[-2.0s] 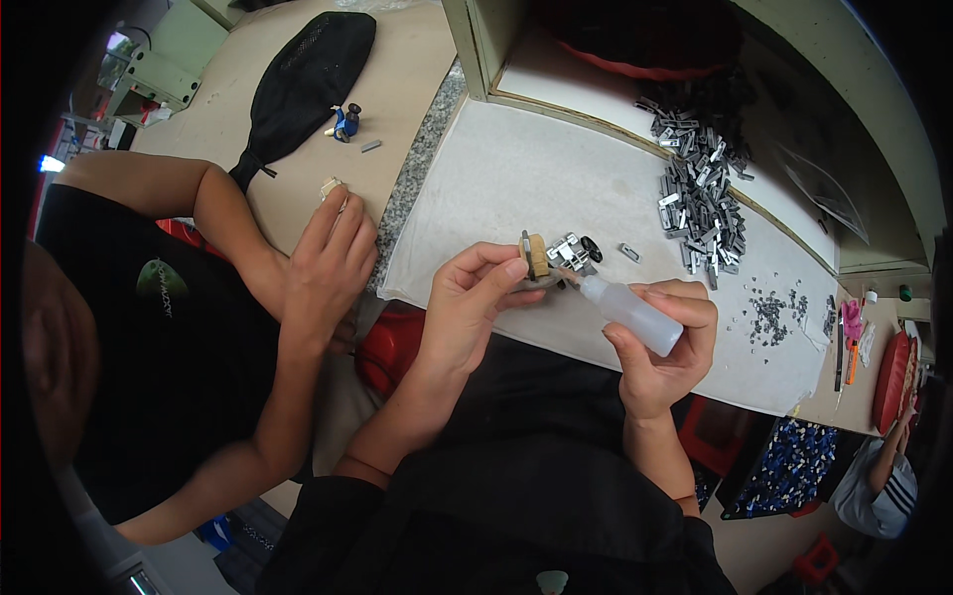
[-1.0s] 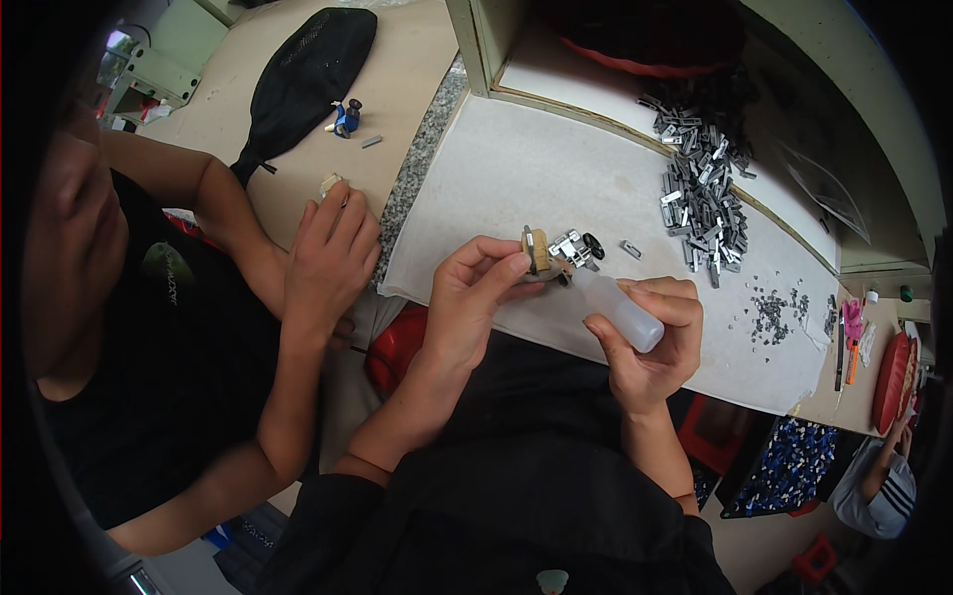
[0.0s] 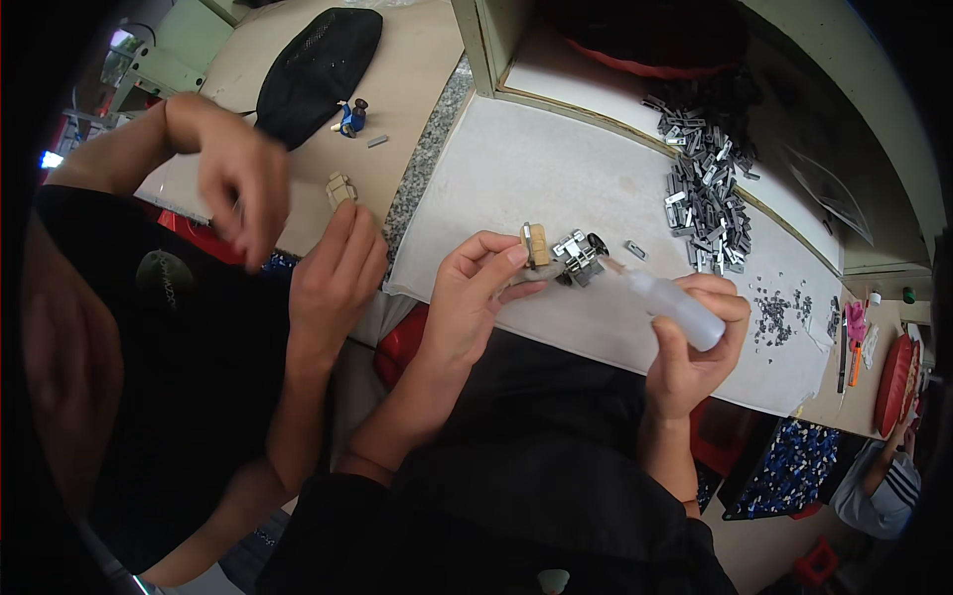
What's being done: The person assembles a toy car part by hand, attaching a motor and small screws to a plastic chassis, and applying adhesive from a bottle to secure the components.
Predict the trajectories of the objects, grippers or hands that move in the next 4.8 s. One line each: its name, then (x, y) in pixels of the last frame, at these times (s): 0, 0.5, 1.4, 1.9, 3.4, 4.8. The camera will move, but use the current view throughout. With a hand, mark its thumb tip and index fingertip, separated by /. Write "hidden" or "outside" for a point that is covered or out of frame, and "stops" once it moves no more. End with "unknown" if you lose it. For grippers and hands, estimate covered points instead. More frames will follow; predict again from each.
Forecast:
translucent glue bottle: (677, 309) (676, 281) (665, 287) stops
tan toy car body part: (536, 245) (530, 245) (426, 274) (273, 310) (304, 320) (378, 298)
wheeled toy car chassis: (578, 256) (578, 256) (363, 161) (257, 199) (268, 207) (234, 217)
left hand: (515, 250)/(520, 247) (510, 253)/(517, 247) (397, 288)/(402, 287) (263, 330)/(264, 326) (294, 338)/(291, 333) (364, 312)/(364, 312)
right hand: (639, 315)/(691, 297) (662, 295)/(704, 266) (394, 161)/(409, 150) (283, 159)/(271, 173) (302, 171)/(290, 176) (474, 214)/(479, 210)

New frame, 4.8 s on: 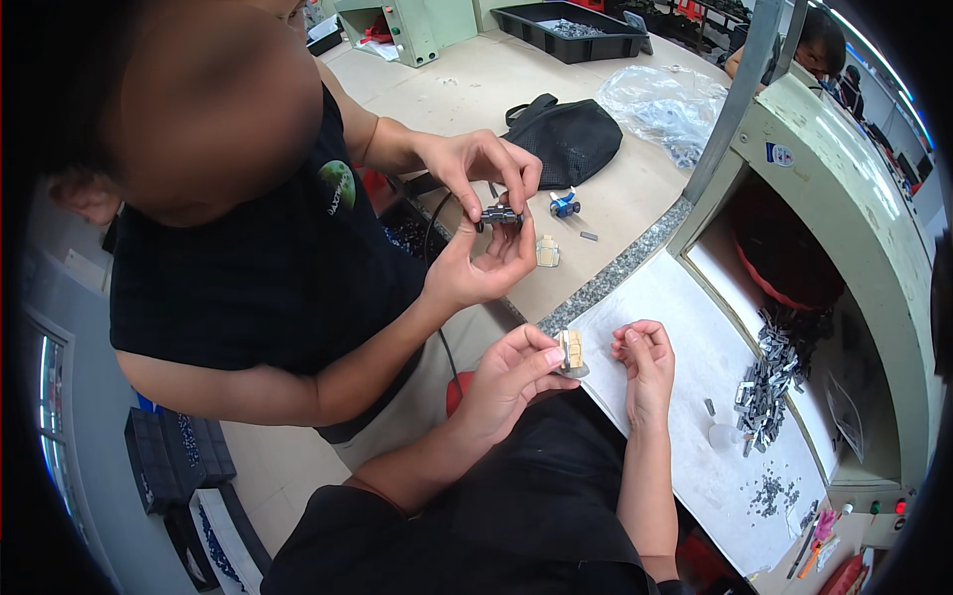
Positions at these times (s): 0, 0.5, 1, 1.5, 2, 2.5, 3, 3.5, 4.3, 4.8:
tan toy car body part: (570, 350) (570, 357) (558, 360) (613, 369) (656, 367) (681, 409) (684, 409) (675, 405) hidden hidden
wheeled toy car chassis: (499, 217) (499, 217) (573, 300) (689, 326) (728, 400) (703, 416) (690, 410) (687, 398) (671, 419) (660, 409)
left hand: (553, 353)/(553, 353) (551, 358)/(553, 360) (539, 363)/(541, 364) (594, 368)/(596, 369) (641, 365)/(642, 366) (669, 417)/(665, 411) (668, 423)/(667, 413) (659, 415)/(658, 407) (627, 434)/(639, 409) (615, 421)/(631, 389)
right hand: (630, 331)/(633, 330) (604, 277)/(606, 274) (597, 288)/(555, 288) (687, 341)/(675, 314) (715, 412)/(718, 379) (709, 425)/(713, 397) (695, 424)/(708, 399) (693, 420)/(706, 403) (630, 445)/(653, 424) (631, 430)/(660, 415)

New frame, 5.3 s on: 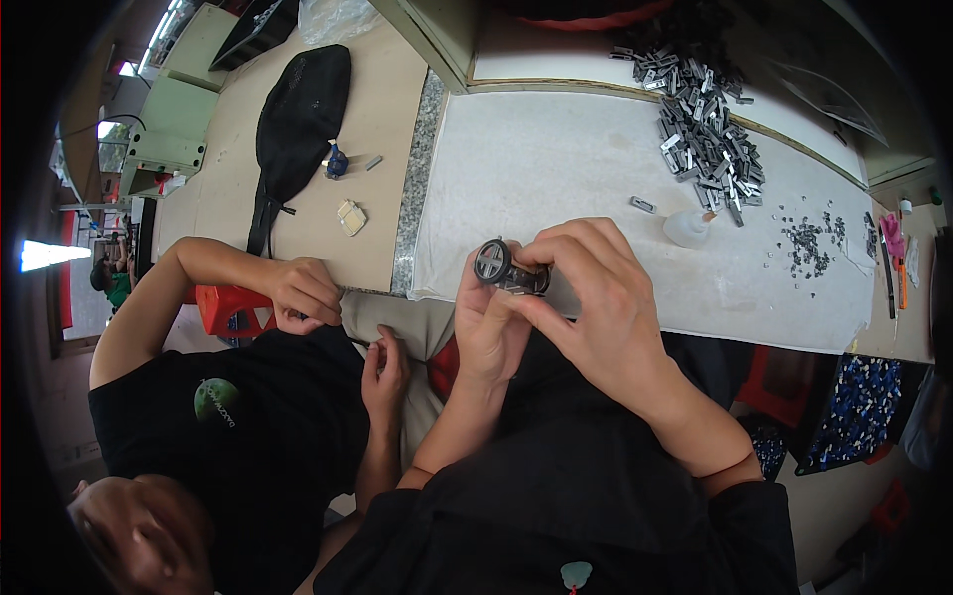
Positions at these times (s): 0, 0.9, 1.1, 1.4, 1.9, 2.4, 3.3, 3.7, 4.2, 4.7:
tan toy car body part: (521, 266) (520, 256) (520, 254) (520, 250) (527, 248) (530, 252) (545, 283) (543, 275) (540, 266) (537, 285)
wheeled toy car chassis: (509, 269) (511, 266) (521, 263) (514, 260) (521, 258) (523, 261) (527, 287) (526, 286) (525, 268) (521, 289)
left hand: (509, 294)/(500, 250) (508, 293)/(505, 242) (502, 278)/(500, 216) (503, 277)/(496, 222) (507, 279)/(489, 230) (510, 282)/(492, 234) (525, 306)/(491, 248) (520, 305)/(512, 257) (530, 293)/(505, 234) (543, 316)/(515, 237)
right hand: (522, 298)/(536, 260) (521, 294)/(538, 267) (531, 290)/(538, 257) (545, 271)/(542, 246) (546, 254)/(549, 239) (548, 258)/(555, 241) (547, 315)/(552, 268) (536, 322)/(550, 284) (554, 294)/(551, 261) (553, 302)/(535, 269)

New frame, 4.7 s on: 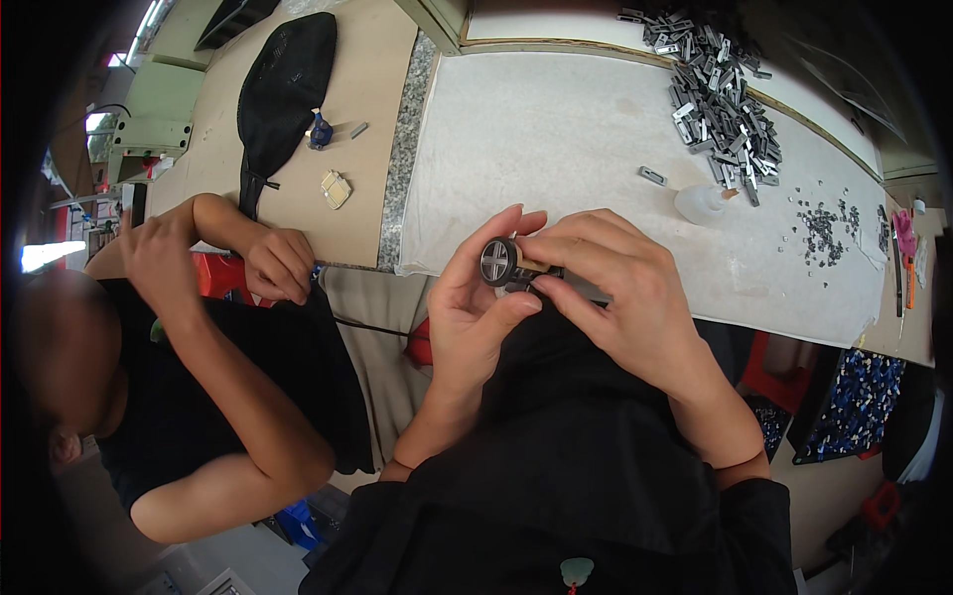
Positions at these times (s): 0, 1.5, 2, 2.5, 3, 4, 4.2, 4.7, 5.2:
tan toy car body part: (532, 262) (522, 248) (530, 250) (539, 253) (540, 247) (543, 236) (544, 244) (548, 247) (553, 251)
wheeled toy car chassis: (514, 266) (514, 257) (529, 255) (525, 261) (531, 264) (537, 247) (537, 255) (563, 249) (561, 262)
left hand: (538, 297)/(508, 208) (527, 277)/(507, 206) (538, 284)/(509, 200) (512, 277)/(478, 206) (528, 293)/(500, 227) (533, 270)/(522, 207) (532, 279)/(519, 222) (549, 290)/(534, 239) (541, 297)/(524, 264)
right hand: (550, 281)/(529, 244) (551, 262)/(538, 242) (546, 283)/(550, 242) (541, 285)/(544, 242) (545, 300)/(556, 257) (558, 266)/(558, 225) (561, 272)/(558, 229) (559, 278)/(571, 223) (556, 289)/(555, 239)

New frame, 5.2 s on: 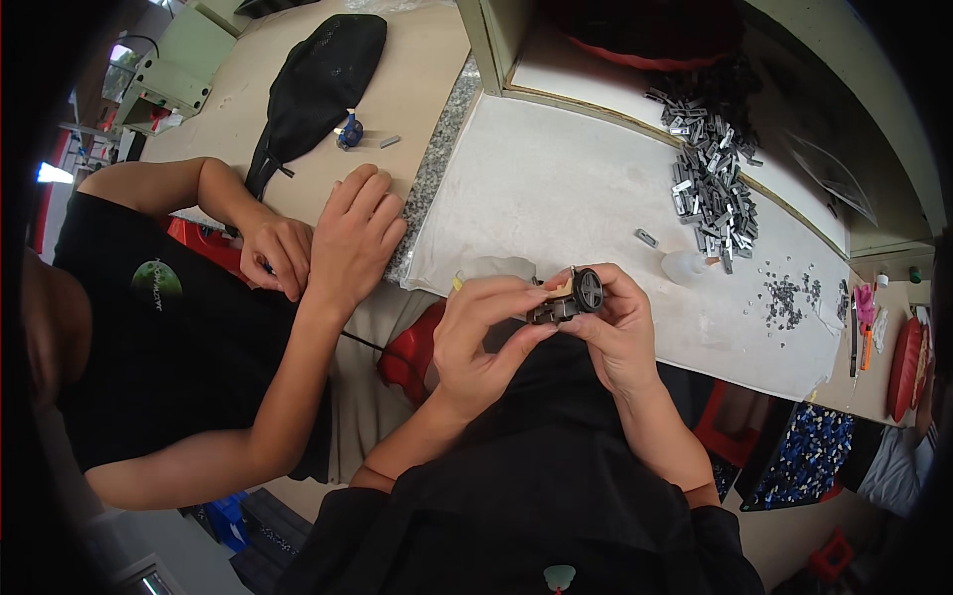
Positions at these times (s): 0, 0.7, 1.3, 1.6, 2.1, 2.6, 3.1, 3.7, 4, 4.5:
tan toy car body part: (561, 289) hidden hidden (543, 235) (551, 227) (554, 224) (548, 232) (553, 279) (550, 247) (520, 202)
wheeled toy car chassis: (567, 299) (565, 277) (555, 237) (540, 239) (545, 238) (550, 235) (545, 228) (550, 264) (544, 236) (518, 202)
left hand: (542, 328)/(537, 296) (547, 304)/(547, 267) (513, 267)/(506, 217) (495, 252)/(483, 201) (548, 263)/(532, 202) (548, 248)/(537, 196) (547, 259)/(539, 203) (528, 271)/(517, 214) (544, 261)/(524, 200) (514, 200)/(508, 169)
right hand: (559, 322)/(566, 279) (556, 304)/(566, 276) (555, 257)/(562, 233) (573, 268)/(567, 239) (565, 239)/(563, 219) (573, 223)/(564, 220) (565, 246)/(566, 211) (563, 275)/(579, 267) (558, 262)/(571, 243) (566, 251)/(577, 218)

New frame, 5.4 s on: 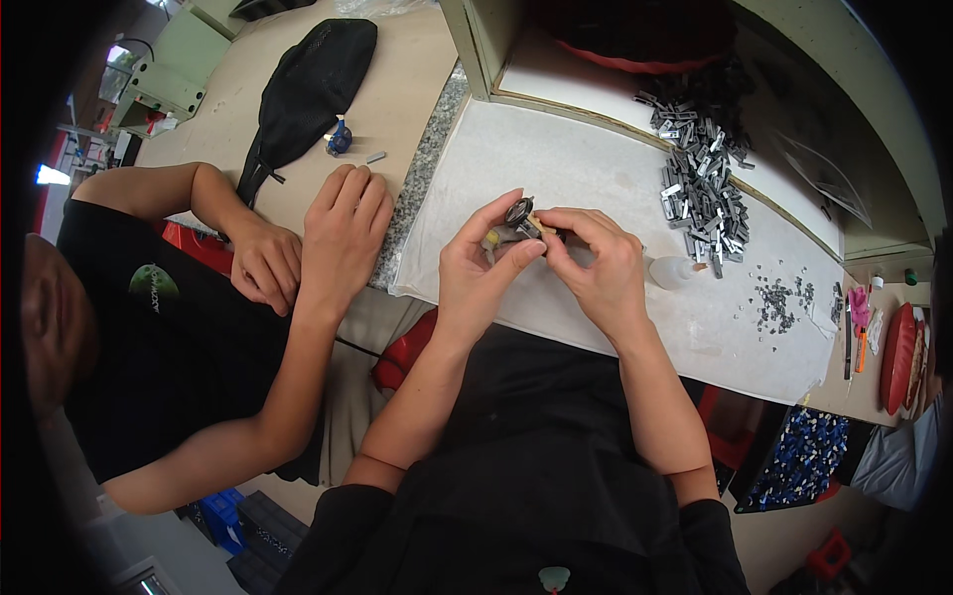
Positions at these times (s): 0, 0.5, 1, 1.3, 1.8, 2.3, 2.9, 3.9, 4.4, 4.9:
tan toy car body part: (538, 225) (535, 219) hidden hidden hidden hidden hidden (378, 122) stops
wheeled toy car chassis: (521, 222) (522, 213) (424, 147) (384, 145) (388, 111) (397, 132) (391, 123) (379, 126) stops
left hand: (542, 248)/(521, 195) (539, 238)/(518, 186) (429, 173)/(407, 129) (389, 166)/(377, 133) (392, 302)/(388, 275) (446, 321)/(448, 298) (463, 322)/(471, 303) (550, 295)/(562, 279) (575, 284)/(586, 268) (376, 301)/(366, 276)
right hand: (553, 237)/(546, 215) (547, 235)/(546, 208) (442, 174)/(441, 136) (398, 170)/(397, 145) (404, 114)/(391, 95) (416, 135)/(401, 122) (416, 129)/(398, 117) (548, 297)/(538, 282) (562, 296)/(558, 276) (394, 164)/(385, 152)

